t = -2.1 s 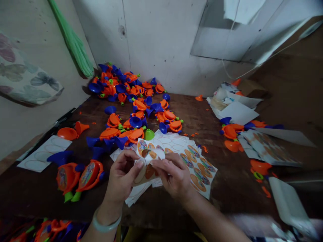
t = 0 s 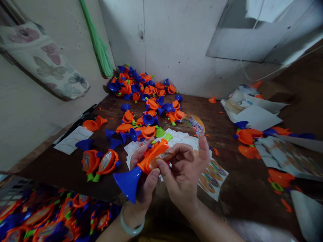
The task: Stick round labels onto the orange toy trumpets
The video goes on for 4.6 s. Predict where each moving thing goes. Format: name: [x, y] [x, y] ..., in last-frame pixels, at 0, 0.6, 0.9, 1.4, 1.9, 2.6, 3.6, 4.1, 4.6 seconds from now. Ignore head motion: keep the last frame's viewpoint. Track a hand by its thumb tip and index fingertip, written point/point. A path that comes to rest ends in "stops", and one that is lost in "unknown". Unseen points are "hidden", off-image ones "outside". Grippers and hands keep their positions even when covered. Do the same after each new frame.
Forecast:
orange toy trumpet with blue bell: [151, 157] [150, 158] [152, 156] [159, 149] [149, 154] [149, 154] [147, 154] [122, 157] [76, 166]
orange oval sticker: [161, 160] [157, 160] [158, 158] [160, 151] hidden hidden hidden hidden hidden
oval picture sticker: [195, 124] [190, 125] [186, 119] [194, 114] [158, 162] [151, 160] [149, 160] [123, 158] [97, 167]
left hand: [155, 166]/[144, 148] [151, 165]/[142, 149] [153, 166]/[143, 150] [154, 160]/[154, 147] [151, 165]/[142, 145] [150, 167]/[141, 146] [147, 168]/[140, 152] [122, 163]/[112, 154] [103, 174]/[90, 163]
right hand: [160, 160]/[199, 135] [167, 151]/[197, 131] [166, 148]/[192, 126] [170, 139]/[200, 118] [163, 160]/[167, 151] [154, 158]/[166, 151] [159, 147]/[162, 146] [167, 135]/[178, 124] [162, 152]/[158, 145]

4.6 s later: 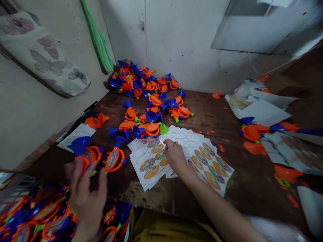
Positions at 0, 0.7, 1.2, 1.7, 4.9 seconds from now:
sheet of oval stickers: [150, 163] [154, 152] [165, 151] [151, 158] hidden
orange toy trumpet with blue bell: [81, 165] [78, 175] stops
orange toy trumpet with blue bell: [152, 129] [152, 129] [152, 129] [152, 129] [151, 158]
oval picture sticker: [103, 166] [73, 176] stops
left hand: [108, 172]/[95, 161] [153, 167]/[151, 155] [157, 161]/[135, 143] [154, 162]/[148, 155] [155, 163]/[137, 143]
right hand: [167, 149]/[163, 142] [168, 152]/[164, 140] [180, 137]/[174, 136] [175, 144]/[172, 139] [166, 152]/[193, 125]

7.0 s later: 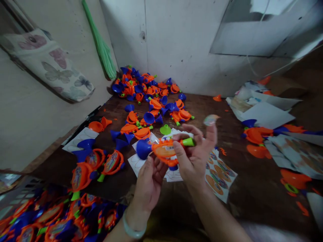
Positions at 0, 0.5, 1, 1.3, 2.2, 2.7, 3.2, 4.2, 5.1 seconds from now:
sheet of oval stickers: [141, 165] hidden hidden hidden hidden [148, 165] [156, 176] [157, 170] [161, 173]
orange toy trumpet with blue bell: [165, 150] [155, 157] [154, 157] [155, 157] [154, 158] [95, 163] stops
oval picture sticker: [211, 120] [158, 166] [156, 165] [156, 164] [157, 163] [95, 162] stops
oval picture sticker: hidden hidden hidden hidden hidden hidden [156, 153] [152, 193] [171, 153]
left hand: [152, 155]/[158, 151] [157, 167]/[147, 148] [157, 170]/[147, 148] [157, 169]/[147, 148] [152, 171]/[143, 153] [100, 167]/[87, 159] [153, 148]/[152, 138] [156, 147]/[152, 139] [167, 145]/[159, 143]
right hand: [173, 142]/[201, 120] [166, 157]/[172, 156] [161, 159]/[168, 156] [162, 159]/[169, 157] [165, 146]/[173, 141] [158, 160]/[158, 145] [166, 155]/[162, 148] [162, 185]/[153, 188] [173, 161]/[171, 154]

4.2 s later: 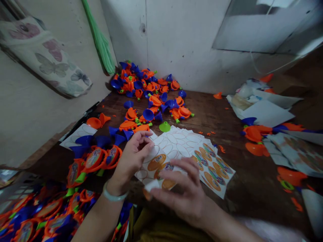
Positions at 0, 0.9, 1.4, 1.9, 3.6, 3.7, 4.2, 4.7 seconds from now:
sheet of oval stickers: [155, 167] [160, 169] [161, 161] stops
orange toy trumpet with blue bell: [142, 129] [142, 129] [141, 127] [165, 139] [159, 149] [161, 150] [160, 153] [179, 138]
orange oval sticker: hidden hidden [169, 155] [178, 112] [166, 155] [165, 157] [165, 157] [175, 143]
oval picture sticker: [150, 189] [169, 152] [178, 133] [192, 107] [195, 120] [202, 123] [195, 116] [223, 109]
left hand: [155, 143]/[151, 136] [166, 142]/[158, 140] [148, 130]/[145, 125] [165, 147]/[172, 142] [160, 158]/[148, 143] [160, 160]/[149, 145] [160, 162]/[148, 148] [167, 163]/[159, 145]
right hand: [160, 182]/[151, 185] [172, 158]/[171, 151] [177, 153]/[186, 139] [177, 124]/[192, 114] [169, 154]/[206, 130] [175, 151]/[213, 131] [172, 143]/[180, 136] [179, 143]/[218, 127]

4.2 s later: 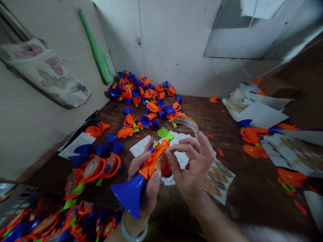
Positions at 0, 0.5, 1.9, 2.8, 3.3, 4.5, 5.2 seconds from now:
orange toy trumpet with blue bell: [154, 160] [162, 148] [142, 161] [109, 169] [108, 184] stops
orange oval sticker: [160, 164] [170, 149] hidden hidden hidden hidden hidden
oval picture sticker: [186, 123] [207, 118] [152, 166] [126, 177] [108, 185] stops
orange oval sticker: hidden hidden hidden hidden [166, 162] [166, 176] [169, 168]
oval picture sticker: hidden hidden hidden [163, 156] [161, 155] [170, 166] hidden
left hand: [156, 169]/[145, 155] [164, 169]/[156, 152] [151, 169]/[143, 150] [114, 183]/[124, 169] [152, 148]/[145, 134] [149, 143]/[143, 135] [154, 143]/[152, 138]
right hand: [168, 149]/[174, 143] [174, 149]/[208, 133] [158, 155]/[162, 154] [165, 159]/[164, 146] [167, 151]/[165, 143] [173, 164]/[174, 149] [179, 163]/[176, 158]

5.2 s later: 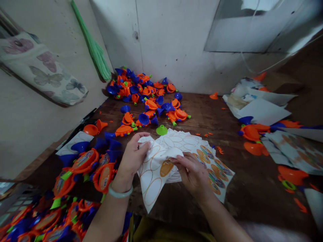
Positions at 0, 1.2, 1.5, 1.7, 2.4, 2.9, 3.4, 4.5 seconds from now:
sheet of oval stickers: [155, 171] [138, 161] stops
orange toy trumpet with blue bell: [124, 130] [167, 145] [178, 175] [169, 179] [153, 161] [154, 158] [152, 161] [160, 176]
orange oval sticker: [167, 167] [181, 111] [196, 120] [182, 124] [159, 165] [160, 160] [158, 165] hidden
oval picture sticker: hidden [197, 110] [219, 115] [201, 118] [184, 125] [188, 124] [188, 125] [151, 152]
left hand: [152, 142]/[150, 136] [172, 152]/[180, 134] [168, 168]/[178, 151] [181, 202]/[173, 159] [157, 183]/[143, 143] [155, 166]/[144, 143] [155, 169]/[141, 145] [170, 191]/[166, 164]
right hand: [177, 162]/[172, 157] [179, 134]/[204, 115] [193, 135]/[225, 121] [183, 136]/[204, 123] [165, 156]/[195, 128] [166, 155]/[199, 130] [169, 150]/[208, 129] [149, 185]/[153, 156]

